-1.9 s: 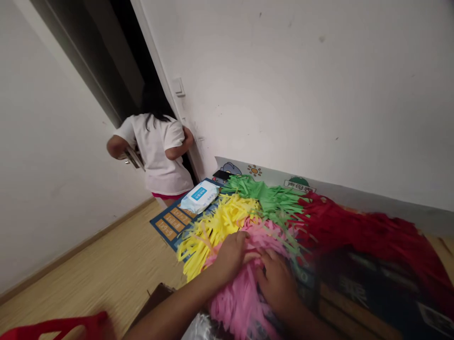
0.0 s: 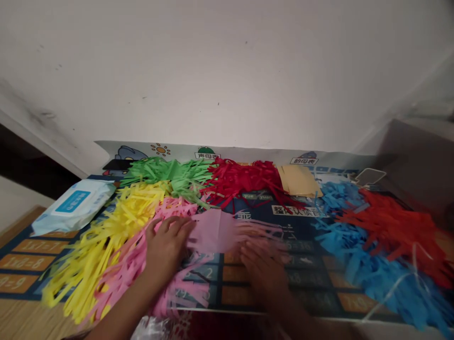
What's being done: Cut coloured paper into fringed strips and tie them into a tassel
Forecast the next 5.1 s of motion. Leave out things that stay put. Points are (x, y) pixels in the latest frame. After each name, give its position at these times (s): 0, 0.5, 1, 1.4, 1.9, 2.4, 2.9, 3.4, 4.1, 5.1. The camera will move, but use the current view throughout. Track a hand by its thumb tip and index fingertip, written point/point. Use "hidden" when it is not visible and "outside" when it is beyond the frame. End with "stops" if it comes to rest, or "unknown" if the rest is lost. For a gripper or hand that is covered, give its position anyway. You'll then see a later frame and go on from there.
pink fringed paper sheet: (216, 231) (219, 231) (245, 247) (248, 252) (247, 252) (257, 249) (249, 247) (247, 243) (254, 243) (247, 240)
left hand: (186, 239)/(198, 227) (210, 245)/(219, 237) (246, 276)/(253, 268) (232, 250)/(232, 253) (233, 242)/(230, 245) (240, 254)/(240, 255) (235, 252)/(239, 251) (235, 240)/(235, 247) (234, 243)/(238, 245) (235, 244)/(238, 246)
right hand: (252, 262)/(241, 259) (228, 247)/(224, 234) (273, 281)/(257, 264) (264, 252)/(266, 263) (260, 245)/(264, 255) (277, 249)/(271, 241) (270, 261)/(260, 246) (260, 243)/(263, 246) (269, 240)/(270, 241) (258, 243)/(257, 244)

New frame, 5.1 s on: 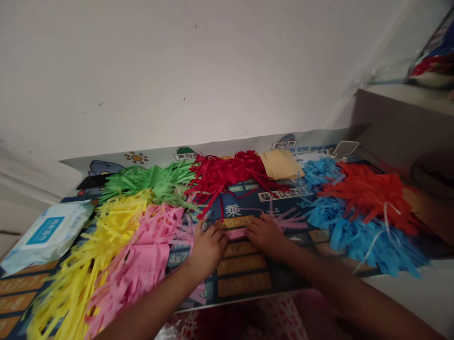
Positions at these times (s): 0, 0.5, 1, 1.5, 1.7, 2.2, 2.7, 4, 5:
pink fringed paper sheet: (236, 233) (237, 234) (237, 232) (233, 233) (236, 233) (238, 232) (238, 250) (222, 252) (219, 277)
right hand: (248, 233)/(247, 235) (252, 229)/(255, 230) (246, 233)/(246, 235) (239, 234)/(240, 236) (246, 232)/(249, 234) (248, 231)/(247, 232) (241, 246)/(238, 248) (294, 189)/(297, 188) (263, 226)/(262, 224)

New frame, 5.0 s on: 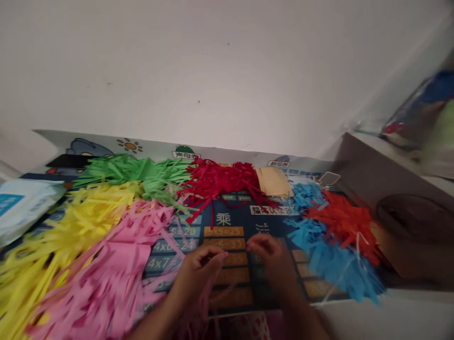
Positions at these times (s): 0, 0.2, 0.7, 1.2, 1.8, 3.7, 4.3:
pink fringed paper sheet: (206, 288) (206, 290) (202, 301) (201, 306) (215, 321) (197, 305) (198, 311)
thin white string: (233, 279) (225, 289) hidden hidden hidden (228, 272) (237, 269)
left hand: (223, 255)/(224, 260) (223, 260)/(226, 264) (223, 267)/(226, 267) (228, 273)/(226, 273) (232, 283)/(238, 286) (211, 260)/(210, 260) (215, 264)/(212, 263)
right hand: (254, 239)/(253, 237) (227, 263)/(229, 260) (229, 266)/(229, 265) (235, 271)/(236, 278) (240, 281)/(238, 287) (233, 277)/(230, 283) (239, 272)/(238, 276)

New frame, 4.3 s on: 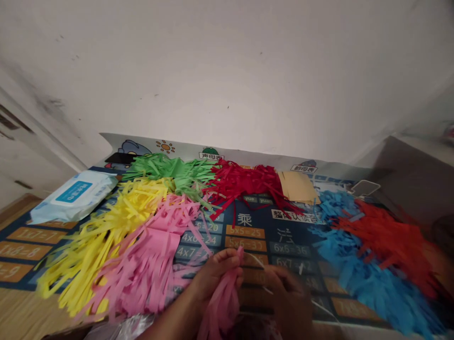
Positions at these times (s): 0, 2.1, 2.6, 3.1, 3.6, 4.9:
yellow fringed paper sheet: (121, 217) (124, 226) (124, 224) (125, 223) (125, 221) (126, 214)
left hand: (241, 257)/(237, 257) (148, 216)/(141, 217) (136, 217)/(138, 218) (128, 216)/(130, 218) (125, 217)/(125, 220) (127, 202)/(126, 205)

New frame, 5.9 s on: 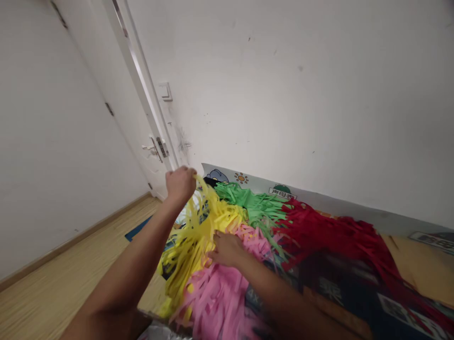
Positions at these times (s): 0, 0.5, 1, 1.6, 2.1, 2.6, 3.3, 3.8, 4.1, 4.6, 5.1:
yellow fringed paper sheet: (202, 210) (284, 235) (340, 324) (338, 337) outside (334, 336) (340, 333) (341, 330) (353, 331) (354, 334) (335, 326)
left hand: (196, 178)/(199, 178) (279, 242)/(285, 242) (314, 315)/(331, 325) (305, 335)/(317, 319) (322, 338)/outside (314, 310)/(308, 311) outside/(319, 332) (321, 324)/(321, 327) (321, 319)/(326, 324) (320, 320)/(327, 325) (315, 318)/(319, 324)

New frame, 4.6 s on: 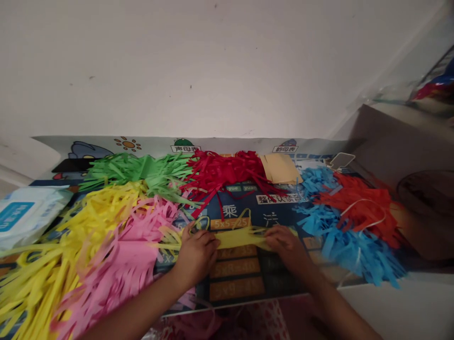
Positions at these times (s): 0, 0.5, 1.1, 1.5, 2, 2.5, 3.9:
yellow fringed paper sheet: (236, 238) (228, 241) (227, 238) (230, 237) (225, 235) stops
left hand: (216, 245)/(222, 244) (213, 246)/(217, 247) (213, 235)/(208, 245) (217, 244)/(219, 244) (216, 238)/(217, 241) (213, 233)/(212, 238) (219, 238)/(224, 240)
right hand: (273, 232)/(272, 240) (239, 244)/(237, 247) (239, 231)/(246, 238) (246, 238)/(242, 238) (236, 239)/(236, 237) (246, 233)/(249, 236) (236, 238)/(235, 240)

